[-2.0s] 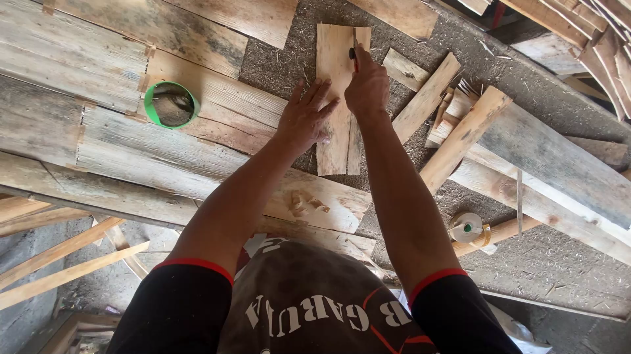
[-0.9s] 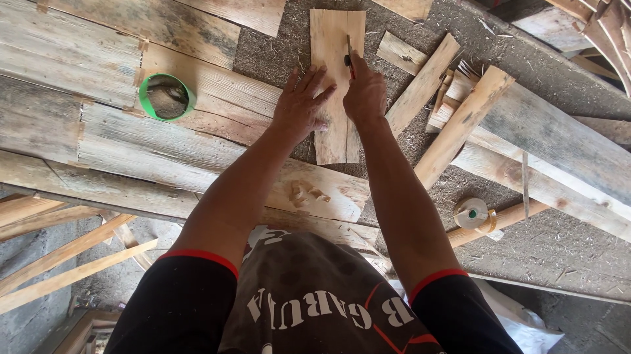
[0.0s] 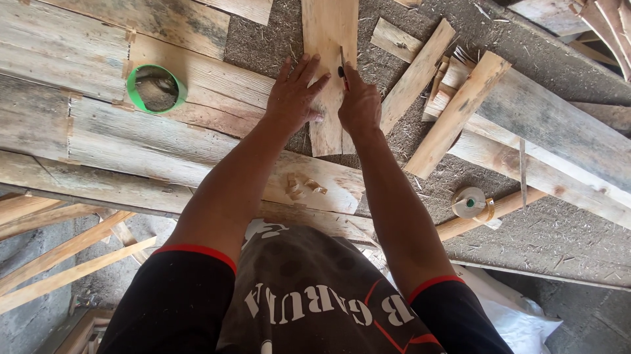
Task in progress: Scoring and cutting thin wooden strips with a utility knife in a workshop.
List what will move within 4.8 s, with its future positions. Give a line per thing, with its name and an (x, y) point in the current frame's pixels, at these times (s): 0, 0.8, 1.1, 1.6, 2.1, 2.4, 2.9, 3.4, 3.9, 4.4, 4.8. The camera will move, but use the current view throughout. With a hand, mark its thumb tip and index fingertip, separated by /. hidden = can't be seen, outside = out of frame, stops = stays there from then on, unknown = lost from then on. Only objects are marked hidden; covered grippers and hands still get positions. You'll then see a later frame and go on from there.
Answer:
red utility knife: (343, 73) (343, 93) (341, 97) (342, 100) (345, 100) (343, 95) (341, 101) (341, 111) (342, 127) (360, 155) (369, 148)
wide wooden strip with dark stain: (324, 75) (323, 74) (322, 73) (322, 71) (322, 72) (321, 65) (321, 65) (319, 64) (321, 60) (323, 59) (329, 62)
left hand: (322, 123)/(330, 73) (319, 121)/(329, 72) (319, 120)/(329, 71) (319, 120)/(329, 71) (319, 114)/(328, 69) (318, 107)/(331, 88) (320, 134)/(331, 94) (320, 133)/(330, 94) (321, 130)/(331, 91) (322, 125)/(331, 91) (318, 116)/(316, 103)
right hand: (347, 89)/(346, 64) (347, 108)/(347, 84) (346, 112)/(346, 88) (347, 117)/(346, 94) (348, 113)/(351, 89) (347, 103)/(347, 85) (349, 112)/(346, 89) (347, 123)/(346, 101) (348, 136)/(347, 116) (359, 160)/(363, 142) (354, 148)/(373, 142)

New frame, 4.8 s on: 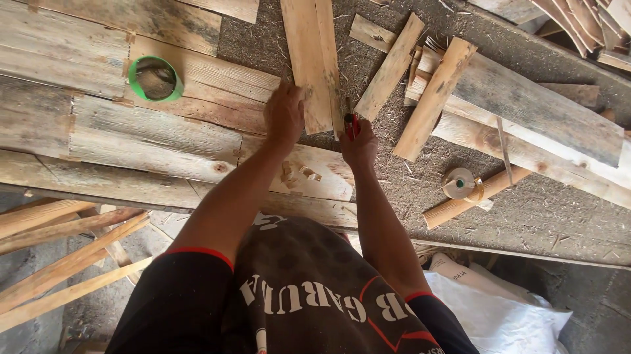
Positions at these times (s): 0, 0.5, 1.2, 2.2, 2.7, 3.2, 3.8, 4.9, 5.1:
red utility knife: (351, 123) (395, 170) (411, 189) stops
wide wooden strip with dark stain: (307, 53) (305, 59) (289, 64) (296, 119) (287, 110) (280, 111) (278, 106) (276, 87) (277, 87)
narrow wooden offcut strip: (330, 61) (397, 101) (442, 147) (437, 144) stops
left hand: (302, 104)/(300, 92) (298, 127)/(293, 118) (318, 141)/(312, 134) (313, 131)/(310, 123) (309, 129)/(306, 124) (302, 122)/(294, 111) (301, 111)/(296, 101) (286, 80)/(297, 85) (285, 80)/(296, 87)
right hand: (339, 132)/(356, 125) (381, 168)/(382, 166) (399, 199)/(424, 186) (376, 179)/(364, 169) (351, 159)/(354, 164) (348, 159)/(349, 146) (339, 151)/(338, 143) (337, 129)/(335, 125) (335, 128)/(333, 122)

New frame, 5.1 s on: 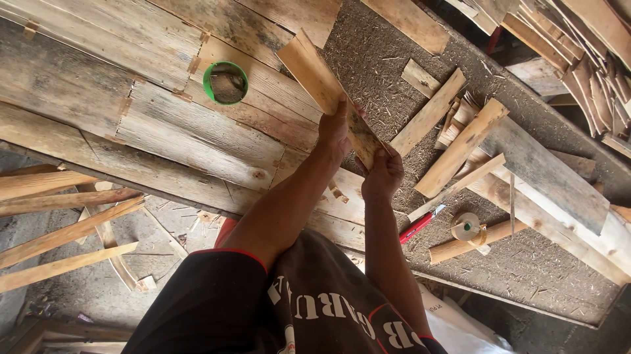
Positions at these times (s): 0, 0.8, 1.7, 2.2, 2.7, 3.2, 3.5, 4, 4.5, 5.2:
wide wooden strip with dark stain: (333, 98) (333, 93) (349, 88) (348, 86) (348, 86) (344, 86) (345, 85) (352, 82) (350, 86) (349, 90)
left hand: (343, 93)/(348, 101) (334, 90)/(334, 90) (277, 88)/(280, 67) (281, 90)/(284, 72) (281, 92)/(285, 72) (281, 91)/(284, 73) (281, 91)/(285, 72) (288, 93)/(290, 69) (315, 93)/(307, 65) (316, 89)/(307, 75)
right hand: (382, 149)/(381, 143) (390, 140)/(390, 133) (406, 113)/(405, 110) (404, 112)/(404, 107) (402, 113)/(402, 109) (399, 110)/(407, 109) (394, 113)/(399, 109) (384, 142)/(394, 113) (383, 142)/(391, 112) (357, 79)/(356, 80)

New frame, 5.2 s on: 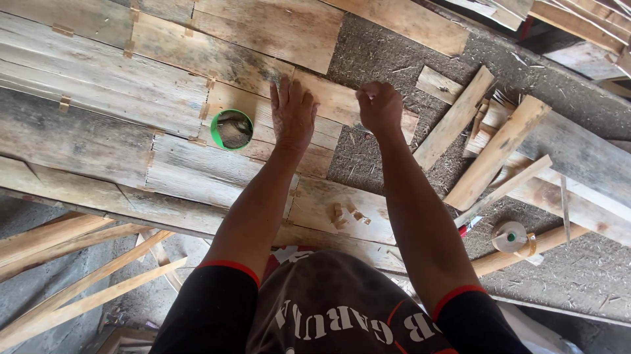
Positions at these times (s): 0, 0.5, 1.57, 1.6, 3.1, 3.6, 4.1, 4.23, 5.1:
red utility knife: (466, 227) (466, 227) (466, 227) (466, 227) (456, 225) (451, 228) (449, 232) (453, 231) (480, 228)
narrow wooden offcut strip: (504, 191) (504, 191) (504, 191) (504, 191) (504, 191) (504, 191) (504, 191) (504, 191) (524, 191)
left hand: (318, 106)/(308, 93) (320, 102)/(308, 92) (315, 103)/(310, 71) (315, 103)/(310, 71) (314, 96)/(302, 76) (279, 74)/(250, 49) (281, 64)/(241, 46) (277, 71)/(242, 52) (281, 58)/(238, 42)
right hand: (362, 91)/(361, 92) (327, 56)/(336, 64) (323, 62)/(332, 69) (323, 63)/(332, 70) (422, 207)/(438, 209) (425, 210)/(436, 209) (427, 228)/(437, 228) (433, 232)/(442, 231) (473, 227)/(479, 231)

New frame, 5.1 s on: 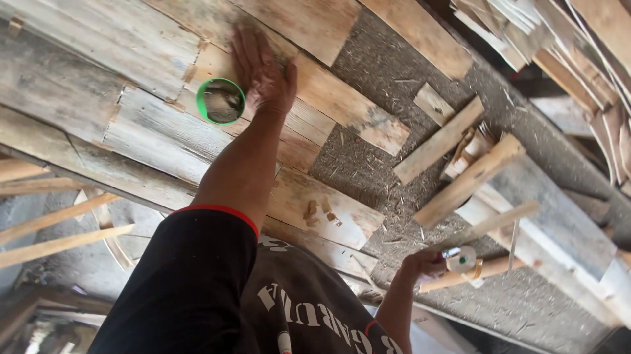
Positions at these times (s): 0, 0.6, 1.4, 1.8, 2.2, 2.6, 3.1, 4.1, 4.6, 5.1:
red utility knife: (442, 256) (407, 131) outside outside outside outside outside outside outside (240, 8)
narrow wooden offcut strip: (483, 228) (407, 191) stops
left hand: (294, 55)/(253, 27) (286, 61)/(263, 22) (287, 69)/(249, 33) (290, 61)/(254, 33) (292, 63)/(256, 33) (292, 63)/(256, 34) (292, 61)/(251, 33) (278, 67)/(253, 33) (279, 62)/(254, 35) (293, 68)/(257, 39)
right hand: (433, 252)/(437, 256) (407, 141)/(416, 124) (250, 5)/outside (244, 25)/outside (243, 29)/outside (246, 31)/(229, 0) (255, 32)/(237, 4) (273, 40)/(254, 14) (281, 44)/(260, 21) (295, 47)/(279, 31)

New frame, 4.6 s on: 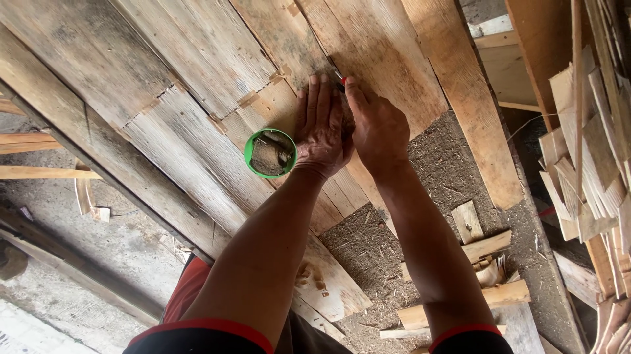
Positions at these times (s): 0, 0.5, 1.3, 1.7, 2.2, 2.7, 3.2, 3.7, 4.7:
red utility knife: (343, 83) (358, 100) (378, 136) (384, 145) (377, 121) (344, 71) (354, 26) (341, 27) (410, 252)
left hand: (348, 120)/(334, 82) (359, 129)/(335, 86) (357, 132)/(335, 88) (357, 131)/(335, 88) (356, 131)/(333, 85) (354, 129)/(333, 82) (354, 123)/(333, 77) (362, 127)/(341, 79) (351, 120)/(330, 84)
right hand: (360, 107)/(350, 76) (375, 118)/(366, 95) (394, 154)/(388, 132) (395, 158)/(391, 141) (382, 129)/(384, 116) (360, 78)/(350, 72) (341, 53)/(337, 49) (326, 58)/(337, 37) (397, 261)/(398, 261)

